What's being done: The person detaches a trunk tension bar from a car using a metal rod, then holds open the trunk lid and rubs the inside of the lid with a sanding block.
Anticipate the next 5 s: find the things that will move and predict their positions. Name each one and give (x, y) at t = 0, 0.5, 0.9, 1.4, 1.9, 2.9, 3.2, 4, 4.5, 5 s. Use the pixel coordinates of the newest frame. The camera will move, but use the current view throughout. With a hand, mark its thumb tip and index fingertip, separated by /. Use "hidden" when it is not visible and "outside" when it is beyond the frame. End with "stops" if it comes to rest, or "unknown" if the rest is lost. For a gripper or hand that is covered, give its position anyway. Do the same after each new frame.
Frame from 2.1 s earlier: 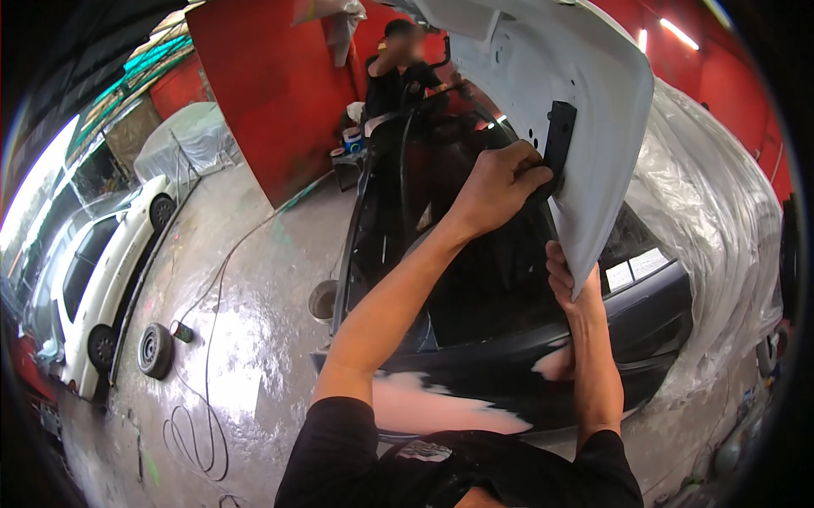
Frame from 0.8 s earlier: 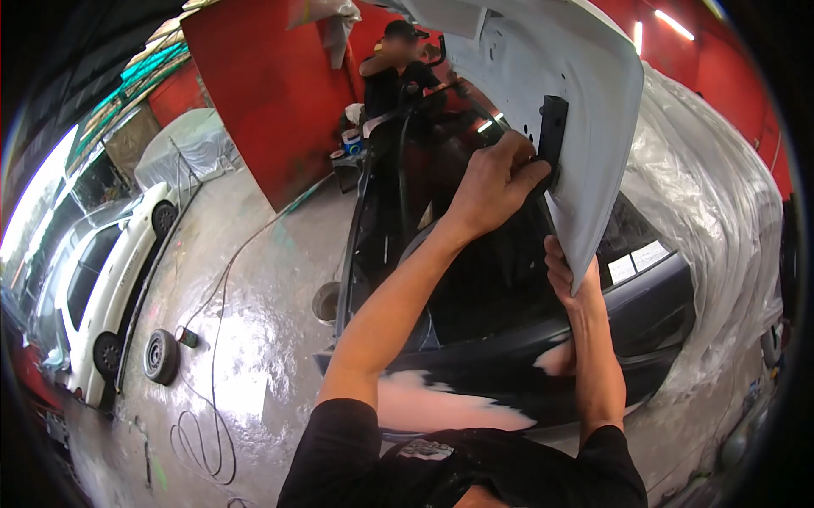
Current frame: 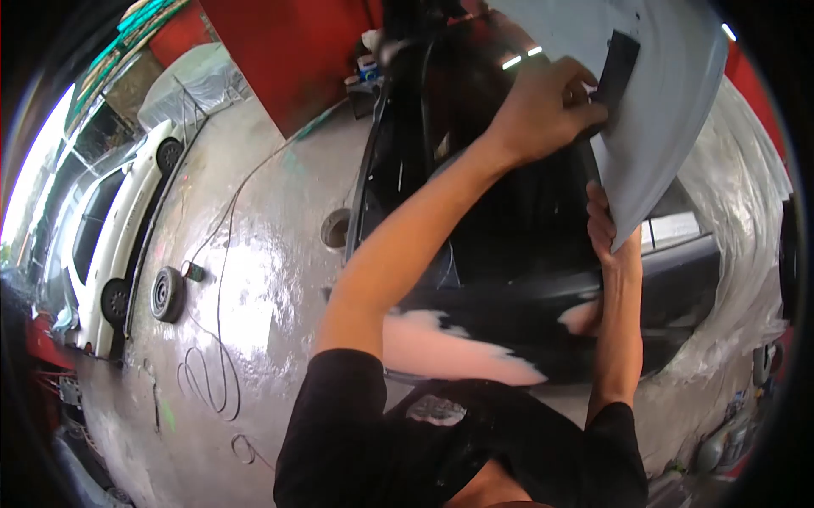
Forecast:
grey primed trunk lid: (642, 76) (634, 46) (634, 46) (635, 63) (578, 96) (633, 54) (638, 36) (594, 39) (583, 19) (643, 64)
left hand: (599, 119)/(587, 88) (598, 113)/(587, 90) (599, 109)/(587, 93) (576, 98)/(563, 77) (373, 222)/(373, 223) (416, 295)/(422, 294) (413, 293)/(417, 292) (341, 127)/(339, 132) (342, 90)/(336, 88) (365, 149)/(372, 138)
right hand: (617, 189)/(604, 184) (618, 186)/(604, 179) (619, 187)/(604, 182) (618, 187)/(604, 182) (620, 184)/(599, 191) (675, 231)/(657, 218) (676, 240)/(660, 227) (649, 202)/(631, 203) (645, 191)/(622, 193) (630, 186)/(603, 170)

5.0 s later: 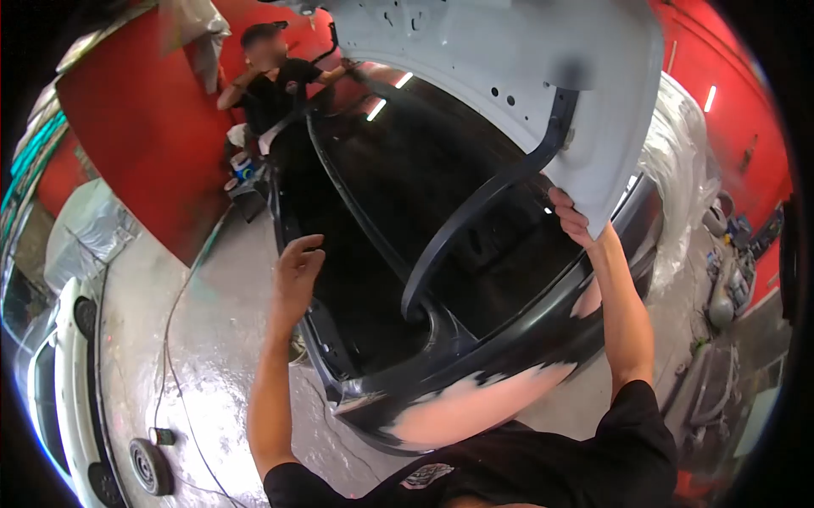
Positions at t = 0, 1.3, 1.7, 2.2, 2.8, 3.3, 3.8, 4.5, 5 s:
grey primed trunk lid: (560, 70) (545, 40) (542, 36) (548, 35) (547, 33) (547, 33) (539, 29) (556, 51) (549, 51)
left hand: (320, 254)/(319, 239) (570, 76)/(559, 71) (568, 76)/(554, 72) (570, 74)/(559, 69) (565, 66)/(549, 76) (571, 58)/(554, 85) (561, 71)/(548, 80) (702, 208)/(708, 189) (562, 125)/(548, 120)
right hand: (581, 179)/(553, 176) (577, 167)/(548, 171) (569, 172)/(544, 172) (581, 162)/(549, 171) (578, 163)/(548, 172) (578, 164)/(547, 170) (565, 180)/(541, 168) (568, 178)/(541, 167) (570, 168)/(548, 170)

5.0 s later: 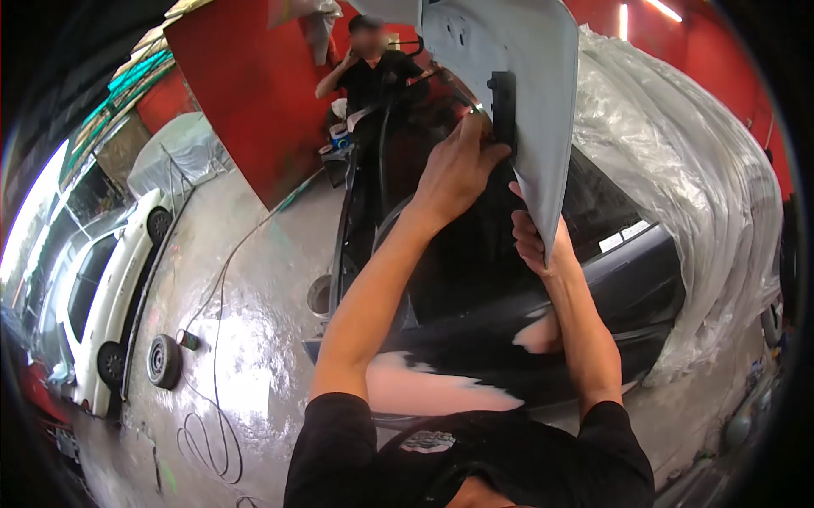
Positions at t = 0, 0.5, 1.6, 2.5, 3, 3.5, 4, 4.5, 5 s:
grey primed trunk lid: (529, 70) (528, 58) (514, 48) (516, 47) (522, 53) (502, 51) (482, 43) (449, 92) (457, 83)
left hand: (497, 141)/(484, 136) (486, 132)/(482, 137) (492, 84)/(482, 86) (490, 90)/(484, 89) (490, 91)/(483, 90) (491, 96)/(480, 89) (491, 96)/(481, 86) (494, 99)/(486, 94) (493, 99)/(486, 97)
right hand: (539, 191)/(517, 190) (537, 193)/(517, 189) (531, 202)/(513, 188) (530, 203)/(512, 188) (532, 203)/(513, 187) (534, 207)/(516, 188) (531, 210)/(517, 187) (534, 196)/(511, 182) (534, 197)/(510, 185)

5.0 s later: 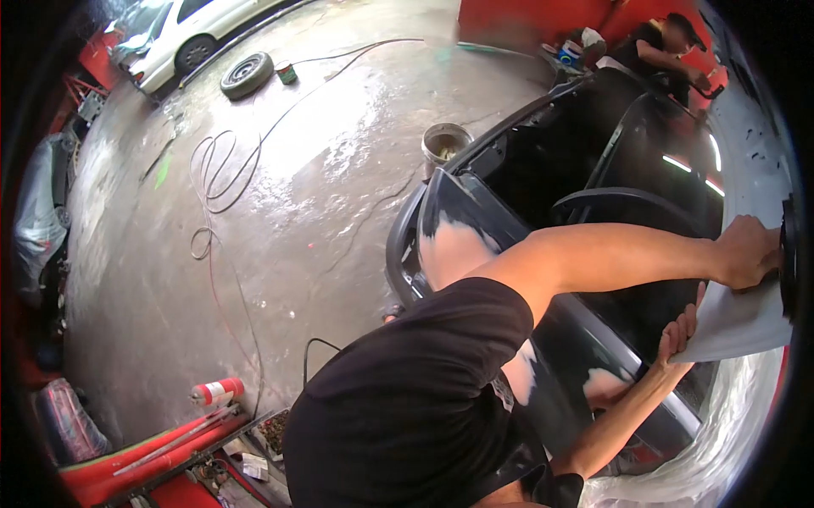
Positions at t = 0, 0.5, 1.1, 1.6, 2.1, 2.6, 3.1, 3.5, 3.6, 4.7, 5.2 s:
left hand: (769, 262)/(766, 249) (776, 262)/(776, 253) (778, 263)/(776, 257) (777, 266)/(777, 258) (779, 267)/(780, 261) (775, 267)/(777, 259) (778, 266)/(777, 259) (778, 264)/(776, 259) (778, 263)/(775, 259) (777, 261)/(772, 250) (778, 259)/(773, 249)

